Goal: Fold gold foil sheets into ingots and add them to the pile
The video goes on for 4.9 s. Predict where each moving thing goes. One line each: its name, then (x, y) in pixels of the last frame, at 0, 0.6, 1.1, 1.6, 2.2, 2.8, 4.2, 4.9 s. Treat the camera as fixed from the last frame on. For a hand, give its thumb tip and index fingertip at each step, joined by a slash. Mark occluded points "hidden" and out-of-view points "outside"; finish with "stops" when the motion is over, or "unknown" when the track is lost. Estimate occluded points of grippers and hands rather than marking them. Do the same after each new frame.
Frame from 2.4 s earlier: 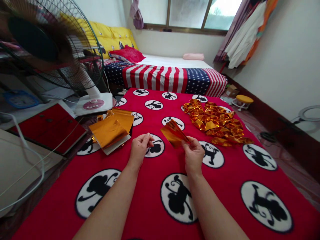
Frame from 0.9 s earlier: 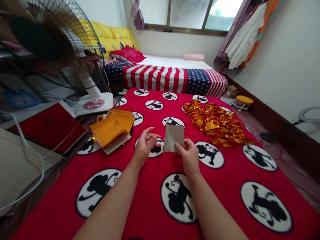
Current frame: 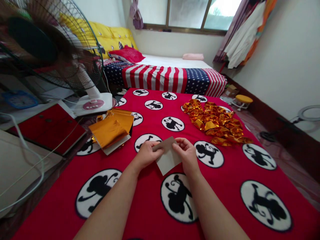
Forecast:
gold foil sheet: (168, 155) (166, 147) (168, 146) (168, 147) (167, 150) (166, 146) (167, 142) (165, 147)
left hand: (164, 151)/(164, 152) (157, 141)/(155, 142) (159, 141)/(162, 139) (160, 140)/(161, 138) (159, 137)/(161, 140) (160, 142)/(160, 140) (163, 149)/(161, 137) (164, 147)/(160, 142)
right hand: (173, 143)/(175, 141) (177, 143)/(182, 146) (178, 143)/(180, 143) (175, 144)/(176, 138) (178, 141)/(177, 144) (179, 144)/(176, 141) stops

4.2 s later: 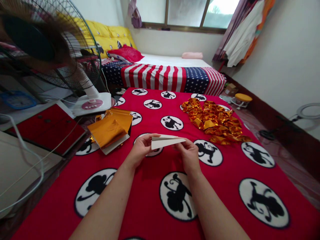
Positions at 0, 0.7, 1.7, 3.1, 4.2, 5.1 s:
left hand: (162, 148)/(160, 136) (162, 146)/(159, 141) (163, 147)/(160, 141) (162, 143)/(165, 143) (165, 145)/(164, 143) (163, 143)/(162, 140)
right hand: (176, 141)/(175, 139) (173, 145)/(174, 139) (171, 146)/(170, 142) (176, 141)/(173, 138) (171, 142)/(172, 144) (172, 141)/(172, 142)

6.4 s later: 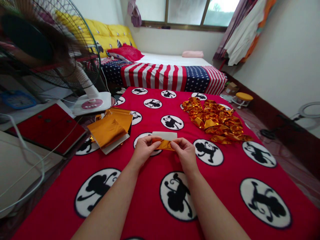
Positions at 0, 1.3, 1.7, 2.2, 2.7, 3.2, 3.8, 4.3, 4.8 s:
right hand: (171, 142)/(172, 143) (171, 142)/(172, 142) (170, 142)/(172, 141) (170, 142)/(171, 142) (170, 142)/(171, 142) (170, 142)/(171, 143) (170, 143)/(171, 143) (170, 143)/(174, 137) (173, 141)/(178, 134)

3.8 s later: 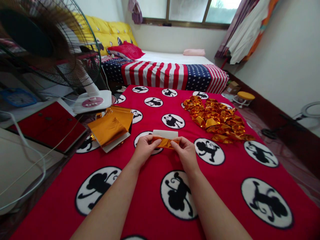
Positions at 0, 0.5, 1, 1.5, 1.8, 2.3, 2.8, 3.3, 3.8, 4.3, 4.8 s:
left hand: (164, 140)/(162, 138) (164, 142)/(162, 137) (165, 140)/(163, 138) (165, 141)/(163, 137) (165, 140)/(163, 136) (163, 140)/(162, 136) (160, 139)/(160, 137) (155, 141)/(156, 139) (156, 151)/(162, 144) (157, 144)/(158, 150) (156, 143)/(154, 145)
right hand: (171, 141)/(172, 142) (171, 142)/(175, 135) (174, 140)/(179, 132) (171, 141)/(177, 132) (172, 141)/(179, 133) (173, 141)/(176, 137) (175, 148)/(174, 149) (170, 149)/(172, 150) (169, 146)/(168, 146) (170, 143)/(169, 148) (171, 142)/(173, 147)

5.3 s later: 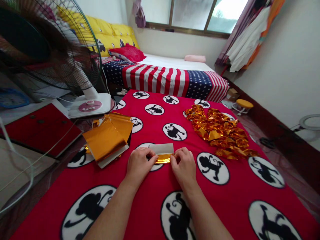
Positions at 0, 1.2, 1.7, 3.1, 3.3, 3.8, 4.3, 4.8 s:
right hand: (174, 156)/(175, 161) (174, 155)/(174, 159) (175, 155)/(175, 160) (175, 155)/(174, 159) (175, 155)/(175, 159) (175, 155)/(173, 154) (169, 154)/(171, 155) (171, 158)/(171, 155)

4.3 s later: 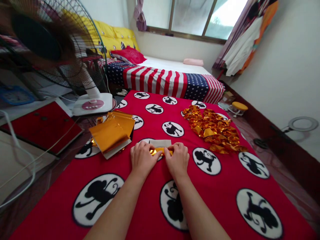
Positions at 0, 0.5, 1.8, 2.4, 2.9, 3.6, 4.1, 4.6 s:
left hand: (160, 151)/(154, 150) (155, 153)/(155, 150) (158, 154)/(154, 149) (152, 154)/(154, 150) (155, 153)/(154, 150) (157, 155)/(154, 150) (153, 153)/(154, 150) (150, 154)/(154, 149)
right hand: (167, 148)/(169, 149) (169, 152)/(169, 149) (166, 154)/(170, 149) (171, 155)/(169, 150) (171, 154)/(169, 151) (166, 154)/(169, 150) (174, 155)/(169, 151) (175, 154)/(170, 150)

